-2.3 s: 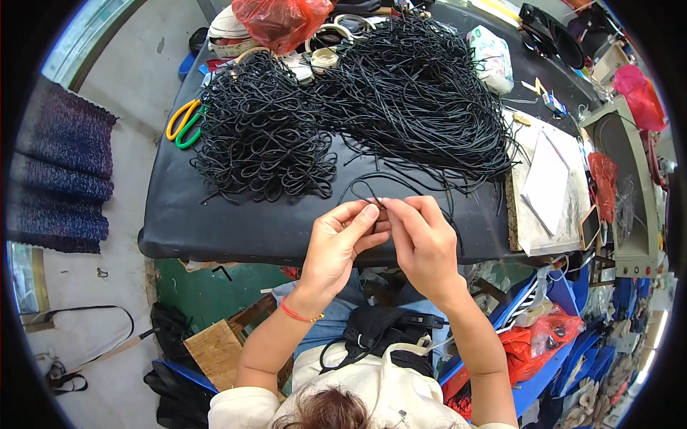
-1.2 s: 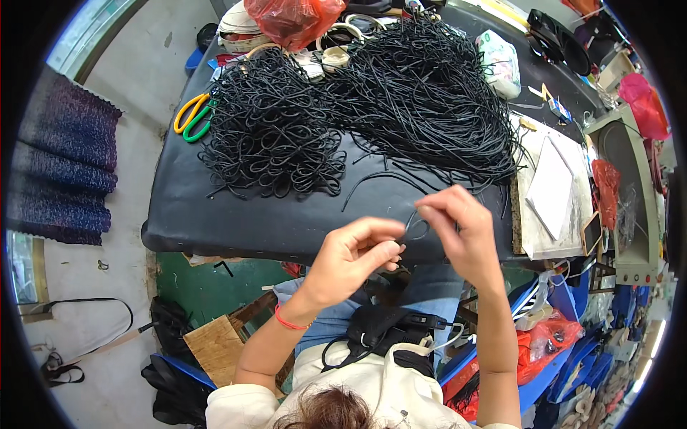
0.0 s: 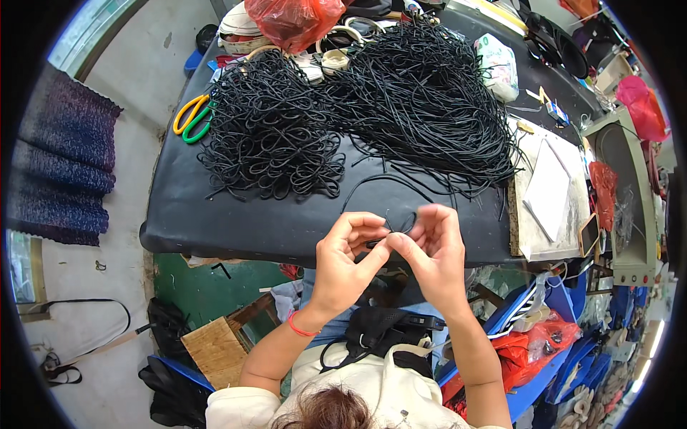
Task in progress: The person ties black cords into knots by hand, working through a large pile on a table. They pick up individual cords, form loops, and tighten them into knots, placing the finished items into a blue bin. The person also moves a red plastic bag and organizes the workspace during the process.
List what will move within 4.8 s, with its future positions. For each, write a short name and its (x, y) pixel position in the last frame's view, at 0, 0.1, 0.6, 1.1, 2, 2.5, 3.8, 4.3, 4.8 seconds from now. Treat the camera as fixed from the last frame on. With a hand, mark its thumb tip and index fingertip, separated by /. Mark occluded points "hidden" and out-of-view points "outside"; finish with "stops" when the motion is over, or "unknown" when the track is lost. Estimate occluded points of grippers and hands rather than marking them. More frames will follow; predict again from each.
black cord: (393, 232) (394, 234) (400, 248) (398, 250) (393, 242) (385, 229) (408, 246) (411, 247) (397, 239)
left hand: (389, 244)/(379, 221) (387, 248)/(377, 223) (397, 259)/(393, 242) (395, 258)/(402, 257) (387, 245)/(388, 248) (386, 234)/(398, 225) (403, 250)/(410, 246) (390, 237)/(410, 236) (387, 242)/(391, 237)
right hand: (397, 233)/(406, 231) (396, 237)/(399, 229) (405, 228)/(400, 238) (406, 232)/(410, 249) (402, 253)/(396, 246) (422, 243)/(419, 237) (418, 237)/(414, 240) (456, 224)/(416, 233) (404, 240)/(401, 233)

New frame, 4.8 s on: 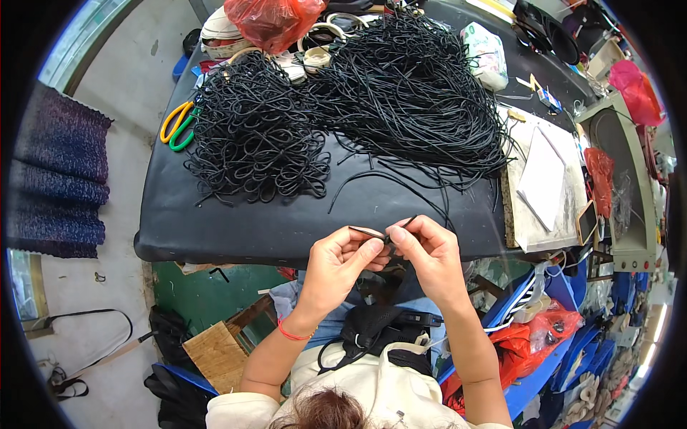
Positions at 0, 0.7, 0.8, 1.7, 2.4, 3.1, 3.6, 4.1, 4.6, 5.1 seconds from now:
black cord: (386, 237) (297, 198) (300, 199) (304, 202) stops
black cord: (386, 176) (386, 176) (388, 175) (373, 182) (407, 212) (354, 232) (362, 218) (378, 225) (382, 232) (382, 248)
left hand: (376, 241)/(381, 235) (301, 202)/(298, 200) (289, 197)/(282, 196) (369, 226)/(379, 222) (374, 247)/(379, 239) (337, 212)/(349, 210) (360, 225)/(365, 224) (373, 233)/(381, 218) (373, 240)/(375, 226) (380, 260)/(374, 233)
right hand: (394, 238)/(390, 230) (392, 192)/(398, 184) (390, 178)/(397, 175) (398, 204)/(403, 194) (440, 184)/(446, 177) (395, 231)/(393, 219) (413, 243)/(402, 229) (394, 256)/(387, 240) (385, 250)/(386, 245) (388, 238)/(387, 233)

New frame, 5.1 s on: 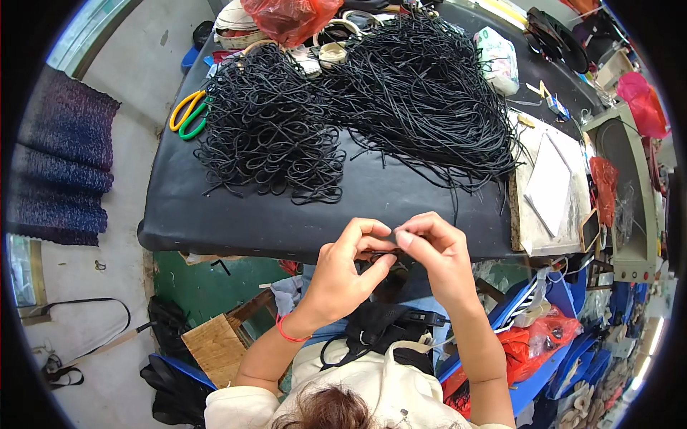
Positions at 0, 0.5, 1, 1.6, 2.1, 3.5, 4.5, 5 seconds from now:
black cord: (393, 246) (401, 251) (401, 254) (401, 234) (399, 232) (412, 246) (357, 205) (327, 183)
black cord: hidden hidden hidden hidden hidden hidden (430, 171) (417, 195)
left hand: (390, 257)/(385, 230) (394, 262)/(395, 249) (400, 264)/(403, 260) (396, 244)/(402, 242) (391, 233)/(397, 233) (405, 249)/(412, 238) (336, 198)/(326, 167) (385, 237)/(395, 235)
right hand: (400, 236)/(399, 230) (416, 224)/(412, 233) (410, 232)/(415, 255) (416, 225)/(412, 232) (410, 244)/(403, 237) (420, 229)/(411, 232) (442, 190)/(436, 171) (446, 197)/(453, 181)

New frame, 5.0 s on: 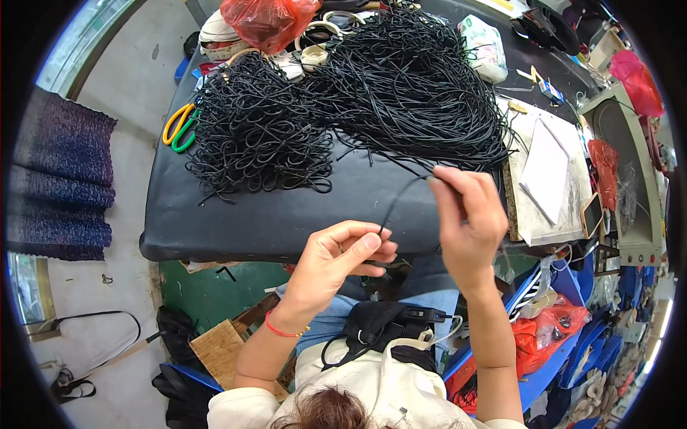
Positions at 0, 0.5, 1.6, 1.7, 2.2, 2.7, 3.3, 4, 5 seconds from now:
black cord: (401, 191) (355, 210) (378, 226) (378, 231) (379, 230) (377, 244) (390, 248) (395, 251) (404, 252)
left hand: (372, 236)/(383, 233) (346, 207)/(359, 204) (371, 237)/(380, 219) (369, 238)/(377, 222) (370, 239)/(370, 225) (379, 257)/(371, 230) (385, 260)/(384, 251) (389, 259)/(386, 247) (401, 261)/(401, 255)
right hand: (431, 191)/(437, 175) (384, 231)/(378, 216) (396, 246)/(389, 234) (394, 257)/(383, 244) (382, 244)/(389, 239) (386, 233)/(385, 231) (403, 216)/(401, 226) (399, 224)/(396, 243) (409, 216)/(416, 239)

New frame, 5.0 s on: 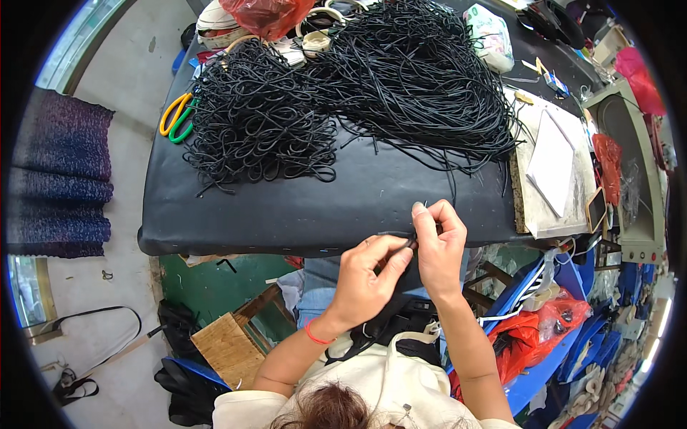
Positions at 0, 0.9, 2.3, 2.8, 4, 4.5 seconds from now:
black cord: (411, 242) (399, 233) (396, 238) (394, 230) (299, 185) (299, 185)
black cord: (453, 190) (453, 190) (453, 190) (453, 190) (414, 180) (397, 164)
left hand: (408, 252)/(407, 245) (397, 239)/(398, 243) (393, 242)/(394, 242) (364, 216)/(390, 224) (382, 207)/(388, 184) (366, 206)/(378, 207)
right hand: (416, 206)/(423, 229) (407, 241)/(400, 231) (402, 228)/(408, 238) (443, 199)/(398, 219) (416, 202)/(421, 195) (445, 172)/(439, 151)

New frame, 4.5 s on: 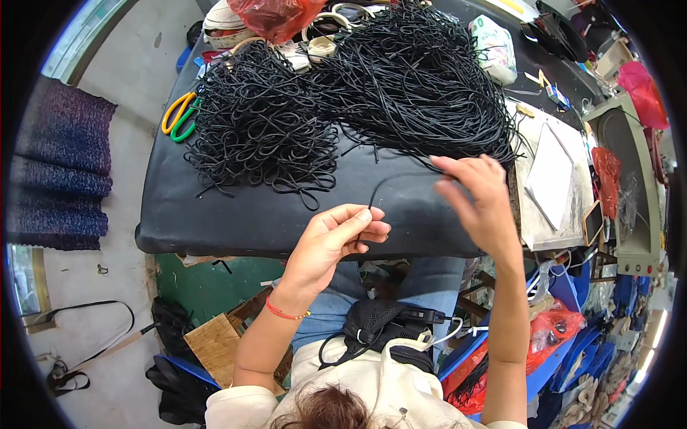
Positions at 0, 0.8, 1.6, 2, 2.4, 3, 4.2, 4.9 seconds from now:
black cord: (399, 175) (364, 198) (377, 216) (381, 225) (380, 222) (388, 226) (394, 253) (393, 239)
left hand: (366, 215)/(378, 215) (361, 203)/(377, 198) (369, 219)/(379, 222) (370, 229)/(374, 229) (374, 229)/(380, 214) (380, 238)/(377, 224) (388, 266)/(386, 265) (390, 248)/(393, 244)
right hand: (446, 184)/(441, 163) (387, 207)/(384, 196) (397, 229)/(392, 212) (411, 246)/(402, 231) (400, 245)/(392, 233) (390, 239)/(397, 240) (393, 237)/(400, 256) (403, 232)/(401, 237)

